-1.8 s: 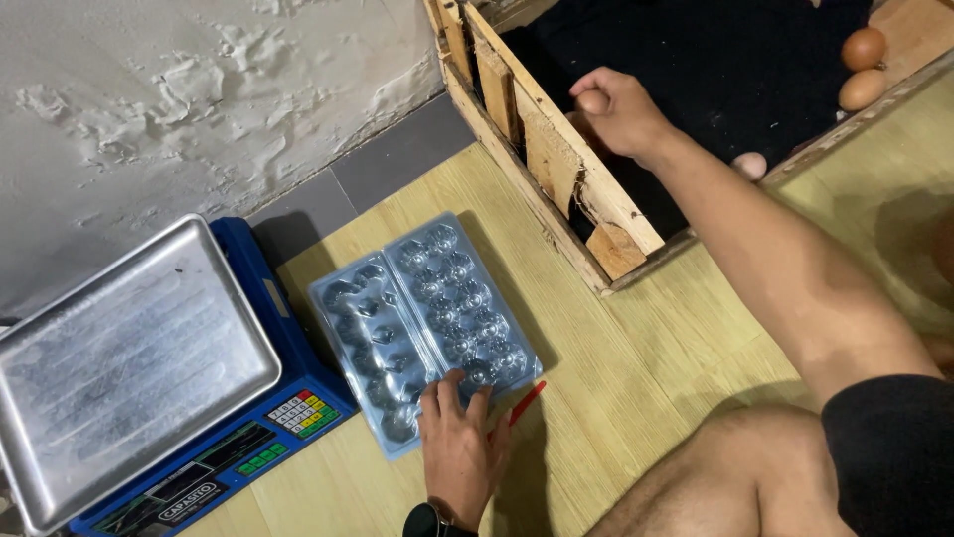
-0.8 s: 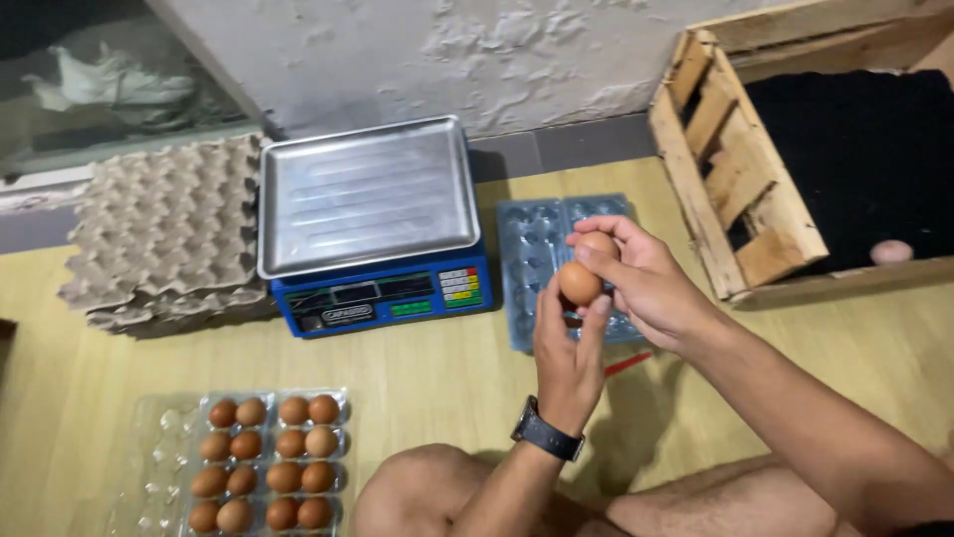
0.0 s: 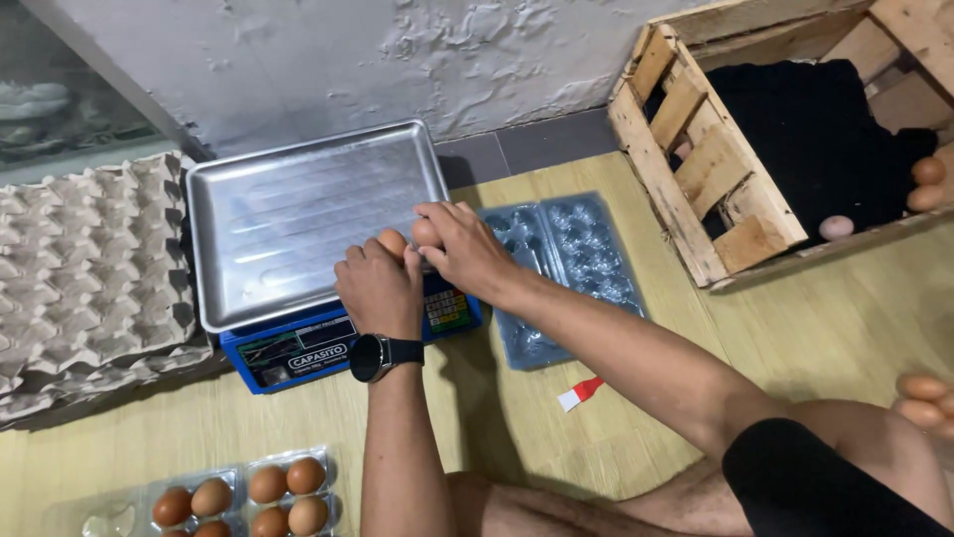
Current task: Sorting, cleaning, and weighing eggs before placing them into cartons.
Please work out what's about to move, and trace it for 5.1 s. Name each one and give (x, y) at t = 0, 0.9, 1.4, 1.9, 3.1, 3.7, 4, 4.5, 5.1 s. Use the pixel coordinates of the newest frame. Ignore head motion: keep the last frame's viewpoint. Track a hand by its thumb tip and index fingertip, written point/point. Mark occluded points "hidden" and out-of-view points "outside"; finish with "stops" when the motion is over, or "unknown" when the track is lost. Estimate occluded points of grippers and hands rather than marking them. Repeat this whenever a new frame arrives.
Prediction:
light brown egg: (426, 233) (428, 252) stops
pinkish-brown egg: hidden hidden hidden hidden (492, 152) (395, 211) (370, 208) stops
left hand: (412, 253)/(379, 255) (425, 273)/(371, 226) (434, 278)/(382, 226) (462, 278)/(387, 224) (454, 287)/(363, 270) (458, 284)/(378, 262) (456, 288)/(378, 269) (456, 280)/(375, 262) (461, 267)/(382, 242)
right hand: (423, 253)/(414, 212) (477, 253)/(477, 217) (797, 126)/(802, 119) (697, 152)/(695, 129) (487, 181)/(487, 135) (390, 231)/(381, 204) (413, 220)/(400, 184) (760, 83)/(762, 71) (693, 106)/(708, 113)

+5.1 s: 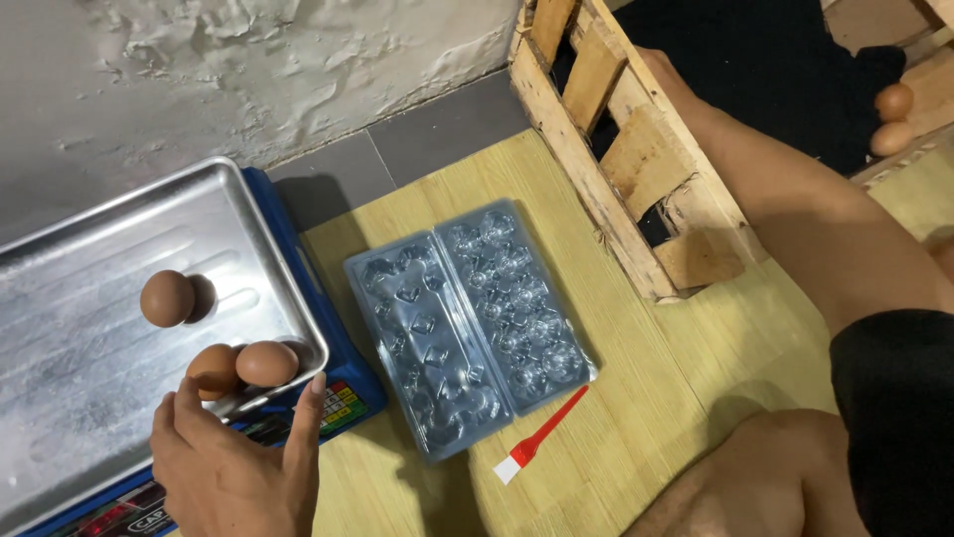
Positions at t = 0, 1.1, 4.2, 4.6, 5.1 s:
pale beige egg: hidden (197, 302) (171, 370) stops
dark orange-brown egg: (894, 101) hidden (900, 77) (824, 115) (742, 155)
left hand: (314, 385)/(180, 385) (316, 420)/(208, 422) (438, 402)/(398, 383) (458, 431)/(418, 403) (482, 431)/(448, 400)
right hand: (613, 58)/(631, 66) (222, 327)/(156, 299) (900, 82)/(897, 65) (698, 172)/(670, 165) (738, 172)/(745, 130)

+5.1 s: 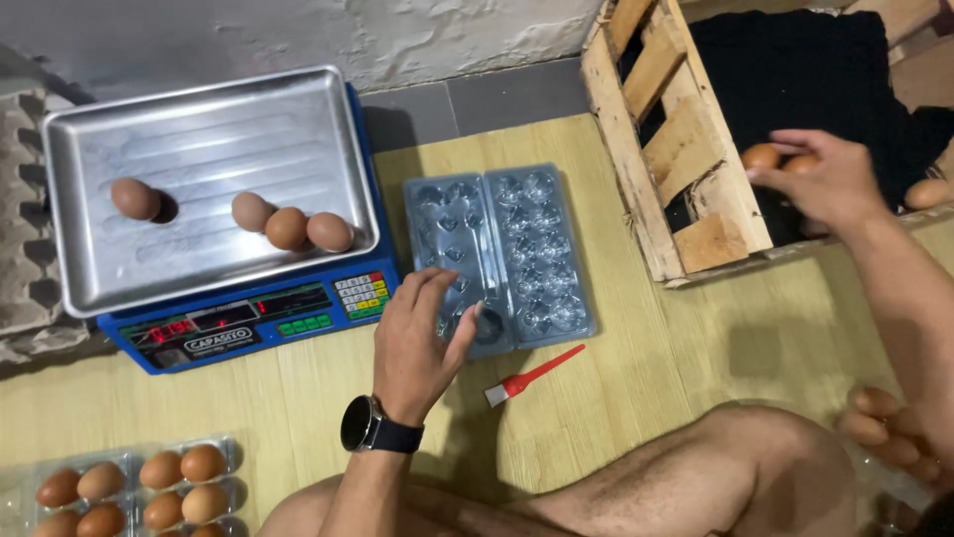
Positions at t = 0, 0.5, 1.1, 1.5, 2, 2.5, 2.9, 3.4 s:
dark orange-brown egg: (762, 158) (618, 129) (273, 158) (271, 160) (261, 167) stops
dark orange-brown egg: (801, 166) (684, 130) (300, 148) (303, 160) (309, 171) (295, 194) stops
left hand: (476, 307)/(456, 276) (520, 339)/(498, 323) (511, 326)/(494, 308) (510, 327)/(489, 309) (505, 328)/(486, 307) (507, 328)/(483, 308) (508, 329)/(483, 312) (452, 308)/(435, 316)
right hand: (756, 173)/(772, 139) (619, 158)/(632, 98) (270, 179)/(273, 139) (275, 180)/(271, 140) (310, 149)/(317, 122) (278, 196)/(289, 177) (280, 196)/(295, 184) (290, 190)/(300, 164)

